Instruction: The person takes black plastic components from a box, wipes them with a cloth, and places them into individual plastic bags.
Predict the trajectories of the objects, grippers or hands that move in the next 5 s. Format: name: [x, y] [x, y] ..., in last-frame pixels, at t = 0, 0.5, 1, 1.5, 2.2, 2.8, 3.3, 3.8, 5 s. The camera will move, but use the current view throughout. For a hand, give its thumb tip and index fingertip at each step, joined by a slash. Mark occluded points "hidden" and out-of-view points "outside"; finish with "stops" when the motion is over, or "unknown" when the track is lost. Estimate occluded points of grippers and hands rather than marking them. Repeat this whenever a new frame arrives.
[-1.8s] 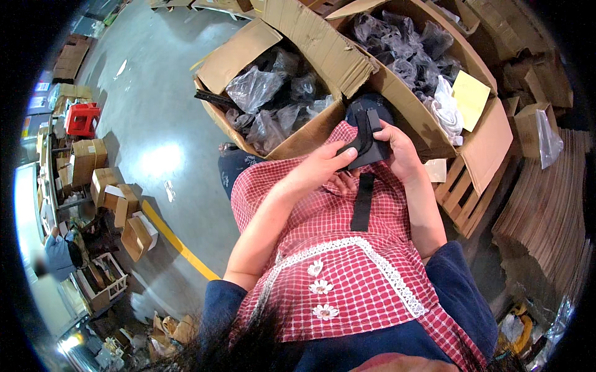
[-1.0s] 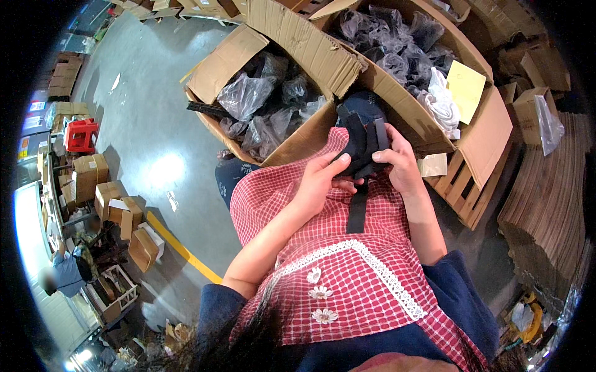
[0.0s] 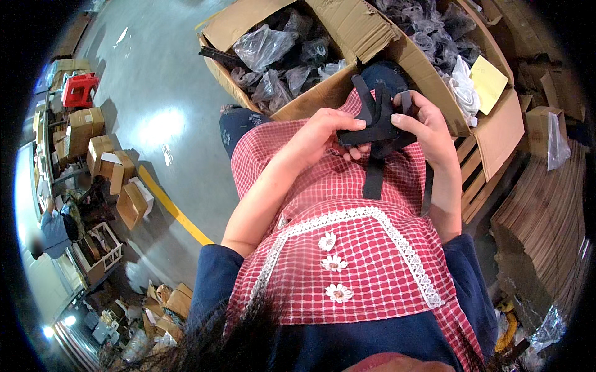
bunch of black L-shaped plastic pieces: [378, 121] [377, 134] [384, 135] [380, 131] [383, 124] [357, 101] [365, 111] [358, 102] [311, 87]
white sticker sheet with yellow back: [488, 85] [488, 85] [488, 85] [488, 85] [488, 85] [488, 85] [488, 85] [493, 78] [453, 43]
left hand: [360, 122]/[365, 136] [368, 119]/[375, 141] [379, 134]/[379, 149] [376, 134]/[365, 136] [378, 140]/[361, 136] [364, 118]/[353, 117] [374, 138]/[366, 118] [360, 125]/[356, 117] [318, 99]/[315, 92]
right hand: [396, 117]/[393, 103] [387, 112]/[380, 101] [399, 122]/[390, 96] [394, 112]/[399, 106] [395, 104]/[384, 107] [405, 97]/[397, 104] [387, 91]/[378, 93] [471, 90]/[479, 87] [488, 62]/[479, 45]

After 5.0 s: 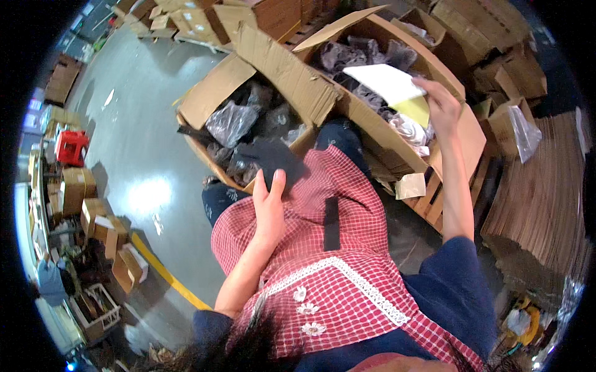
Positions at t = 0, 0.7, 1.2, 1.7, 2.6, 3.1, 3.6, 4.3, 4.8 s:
bunch of black L-shaped plastic pieces: [273, 161] [255, 154] [255, 150] [269, 134] [272, 133] [274, 134] [287, 137] [296, 142] [287, 140]
white sticker sheet with yellow back: [391, 88] [296, 221] [300, 213] [304, 213] [296, 213] [295, 216] [302, 221] [302, 229] [301, 227]
left hand: [278, 171]/[277, 165] [264, 165]/[261, 155] [270, 161]/[260, 154] [287, 151]/[276, 147] [291, 150]/[277, 146] [293, 151]/[275, 145] [301, 155]/[287, 149] [312, 164]/[300, 154] [301, 158]/[287, 156]
right hand: [429, 93]/[416, 80] [340, 216]/[321, 186] [328, 200]/[325, 179] [331, 182]/[324, 163] [324, 185]/[319, 169] [322, 184]/[318, 174] [321, 155]/[324, 147] [321, 149]/[316, 138] [321, 176]/[324, 165]

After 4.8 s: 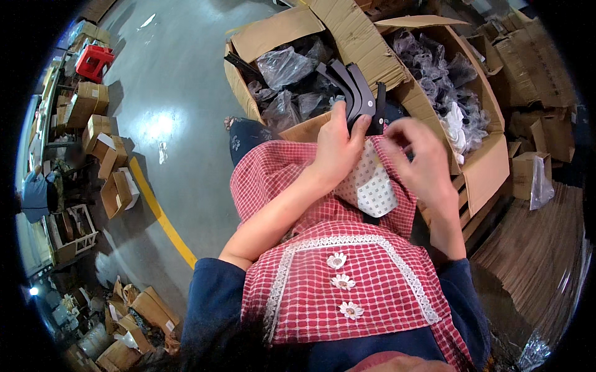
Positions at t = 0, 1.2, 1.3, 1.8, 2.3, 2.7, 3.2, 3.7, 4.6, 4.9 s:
bunch of black L-shaped plastic pieces: [359, 96] [363, 98] [363, 98] [375, 106] [386, 126] [383, 128] [391, 159] [387, 160] [394, 162] [394, 168]
white sticker sheet with yellow back: [367, 186] [364, 190] [364, 190] [368, 192] [367, 198] [367, 199] [360, 206] [361, 205] [361, 214] [361, 214]
left hand: [368, 119]/[352, 112] [371, 119]/[356, 114] [371, 120]/[355, 114] [380, 134]/[369, 116] [384, 147]/[377, 126] [387, 150]/[377, 127] [386, 170]/[385, 151] [382, 160]/[382, 164] [385, 169]/[380, 172] [386, 170]/[379, 174]
right hand: [388, 143]/[394, 133] [377, 157]/[379, 150] [376, 161]/[379, 154] [387, 121]/[390, 115] [399, 112]/[402, 107] [396, 132]/[399, 127] [403, 148]/[408, 142] [399, 162]/[405, 158] [413, 152]/[411, 140] [404, 149]/[403, 137]

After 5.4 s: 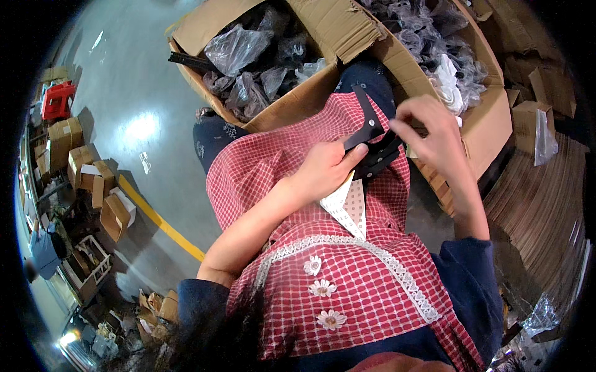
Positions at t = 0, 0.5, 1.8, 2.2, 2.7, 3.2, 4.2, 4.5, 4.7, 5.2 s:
bunch of black L-shaped plastic pieces: [374, 141] [375, 141] [365, 141] [360, 145] [360, 145] [360, 144] [361, 141] [360, 142] [360, 141] [357, 130]
white sticker sheet with yellow back: [346, 205] [355, 207] [361, 206] [358, 201] [357, 198] [359, 199] stops
left hand: [365, 148]/[362, 151] [367, 150]/[363, 152] [363, 148]/[355, 160] [354, 140]/[350, 154] [351, 139]/[345, 155] [353, 141]/[347, 150] [353, 138]/[347, 146] stops
right hand: [397, 124]/[404, 116] [407, 146]/[398, 133] [384, 155]/[386, 151] [383, 156]/[385, 151] [375, 155]/[375, 153] [384, 174]/[374, 153] [377, 150]/[377, 150] [378, 161]/[374, 151] [381, 169]/[372, 148] [364, 169]/[368, 143]

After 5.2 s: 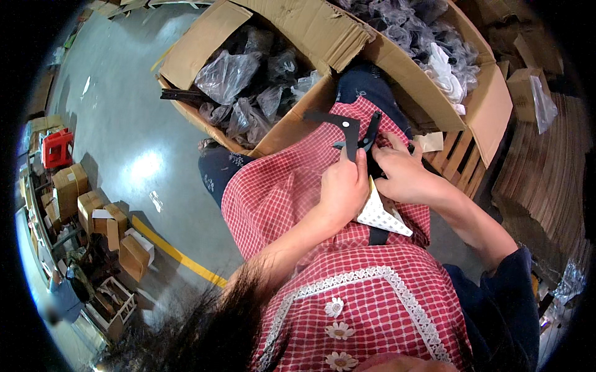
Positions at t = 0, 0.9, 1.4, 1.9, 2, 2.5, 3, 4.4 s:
bunch of black L-shaped plastic pieces: [363, 142] [364, 144] [374, 154] [381, 161] [379, 160] [388, 168] [405, 169] [382, 173]
white sticker sheet with yellow back: [380, 212] [379, 214] [386, 215] [389, 220] [385, 220] [382, 223] [380, 224] [433, 31]
left hand: [363, 153]/[354, 158] [360, 154]/[354, 163] [353, 154]/[364, 159] [364, 158]/[363, 165] [363, 158]/[360, 165] [372, 162]/[369, 167] [376, 167]/[370, 169] outside
right hand: [378, 182]/[377, 154] [378, 176]/[378, 165] [427, 164]/[421, 125] [415, 181]/[409, 128] [418, 180]/[411, 126] [357, 132]/[348, 120] [423, 140]/[419, 120] [382, 202]/[382, 186]

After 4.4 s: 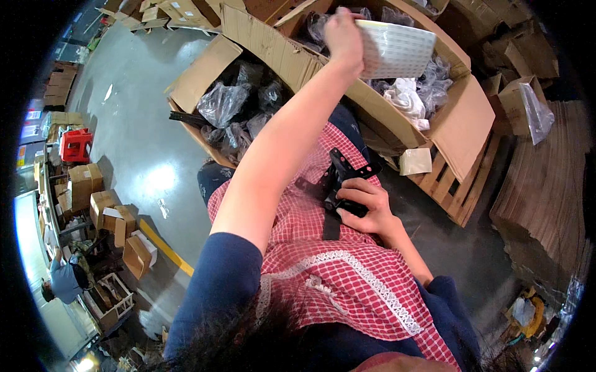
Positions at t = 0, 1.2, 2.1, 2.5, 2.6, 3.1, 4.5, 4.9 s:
bunch of black L-shaped plastic pieces: [343, 184] [345, 163] [312, 159] [298, 156] [302, 160] [300, 165] [303, 177] [320, 166]
white sticker sheet with yellow back: [394, 50] [410, 103] stops
left hand: [348, 13]/[364, 23] [340, 183]/[324, 149] [314, 165]/[308, 142] [299, 154]/[298, 127] [302, 154]/[300, 125] [309, 151]/[308, 134] [306, 155]/[320, 180] [304, 142]/[329, 156]
right hand: [343, 212]/[343, 196] [354, 167]/[360, 158] [326, 159]/[329, 144] [337, 136]/[340, 126] [334, 130]/[336, 123] [315, 158]/[306, 142] [299, 189]/[288, 159] [308, 177]/[306, 153]

